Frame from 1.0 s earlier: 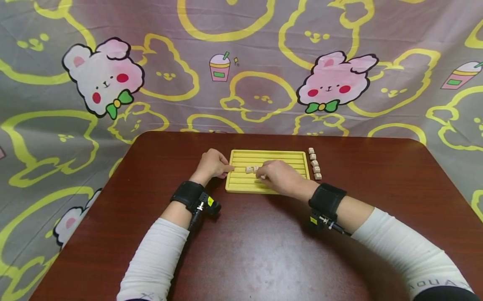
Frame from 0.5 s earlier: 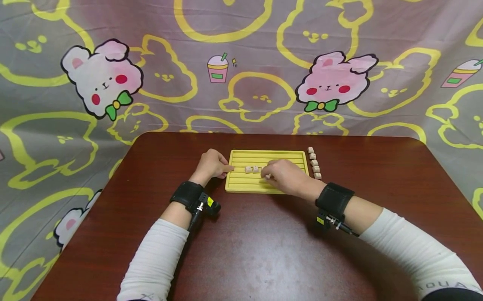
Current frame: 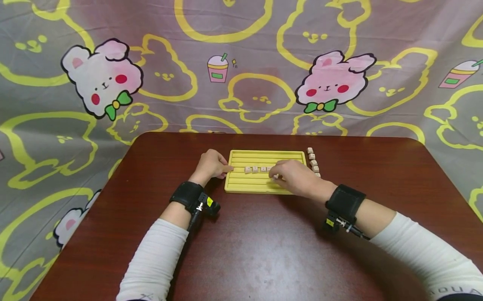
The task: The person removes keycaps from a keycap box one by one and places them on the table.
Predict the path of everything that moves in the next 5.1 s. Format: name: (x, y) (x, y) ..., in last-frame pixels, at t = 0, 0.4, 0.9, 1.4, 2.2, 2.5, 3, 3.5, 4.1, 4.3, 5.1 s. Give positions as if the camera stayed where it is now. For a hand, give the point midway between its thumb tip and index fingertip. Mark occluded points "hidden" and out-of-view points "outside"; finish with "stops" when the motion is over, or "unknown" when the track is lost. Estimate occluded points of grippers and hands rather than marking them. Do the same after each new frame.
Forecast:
small beige keycap: (276, 176) (282, 175) (289, 175) (297, 173) (311, 171) (315, 171) (317, 175) (319, 180) stops
right hand: (260, 180) (266, 177) (272, 178) (281, 173) (297, 171) (301, 171) (304, 175) (305, 179) stops

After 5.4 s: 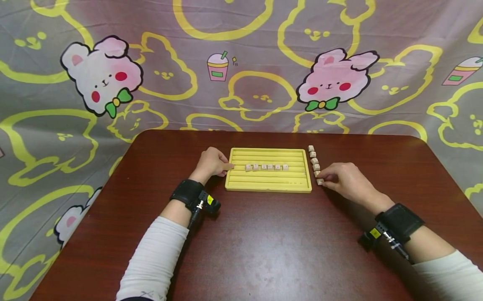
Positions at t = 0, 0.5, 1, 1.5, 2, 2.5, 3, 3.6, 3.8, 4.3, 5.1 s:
right hand: (307, 180) (306, 179) (295, 179) (285, 179) (275, 173) (271, 170) (269, 169) (271, 169) (271, 169) (273, 168) (277, 172)

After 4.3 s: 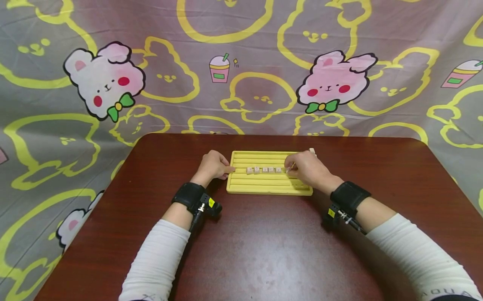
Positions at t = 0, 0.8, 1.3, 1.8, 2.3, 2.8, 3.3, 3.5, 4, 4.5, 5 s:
small beige keycap: (288, 171) (290, 175) (295, 175) (302, 176) (310, 180) (315, 184) (319, 189) (321, 191) stops
right hand: (274, 170) (278, 173) (281, 176) (288, 177) (294, 181) (300, 184) (304, 188) stops

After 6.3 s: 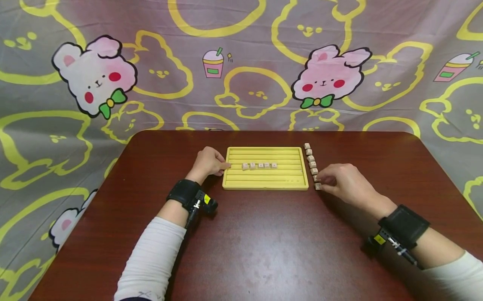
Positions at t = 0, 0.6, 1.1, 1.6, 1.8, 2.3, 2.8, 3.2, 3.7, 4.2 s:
right hand: (305, 182) (288, 179) (276, 175) (268, 171) (266, 169) (262, 168) stops

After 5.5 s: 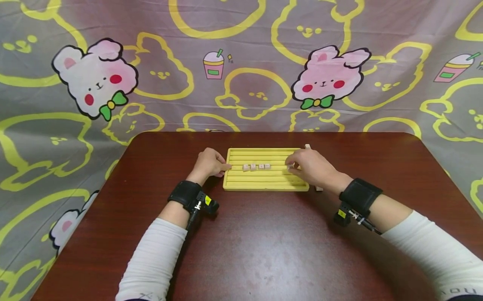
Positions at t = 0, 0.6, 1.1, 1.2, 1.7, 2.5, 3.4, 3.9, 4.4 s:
small beige keycap: (290, 167) (295, 170) (301, 173) (303, 174) (309, 178) (317, 187) (320, 192) (321, 195) (323, 195)
right hand: (275, 168) (281, 170) (287, 173) (289, 174) (293, 178) (301, 187) (304, 191) (306, 195) (307, 195)

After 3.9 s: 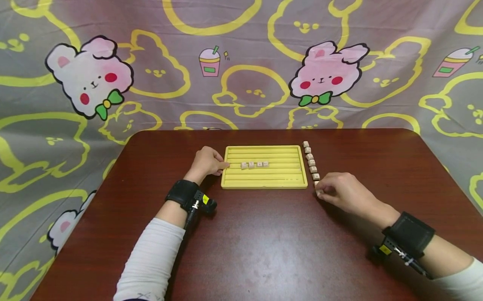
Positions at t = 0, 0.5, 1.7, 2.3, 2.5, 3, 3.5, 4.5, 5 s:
right hand: (304, 193) (305, 193) (305, 193) (302, 189) (297, 187) (281, 181) (266, 172) (254, 166) (252, 165)

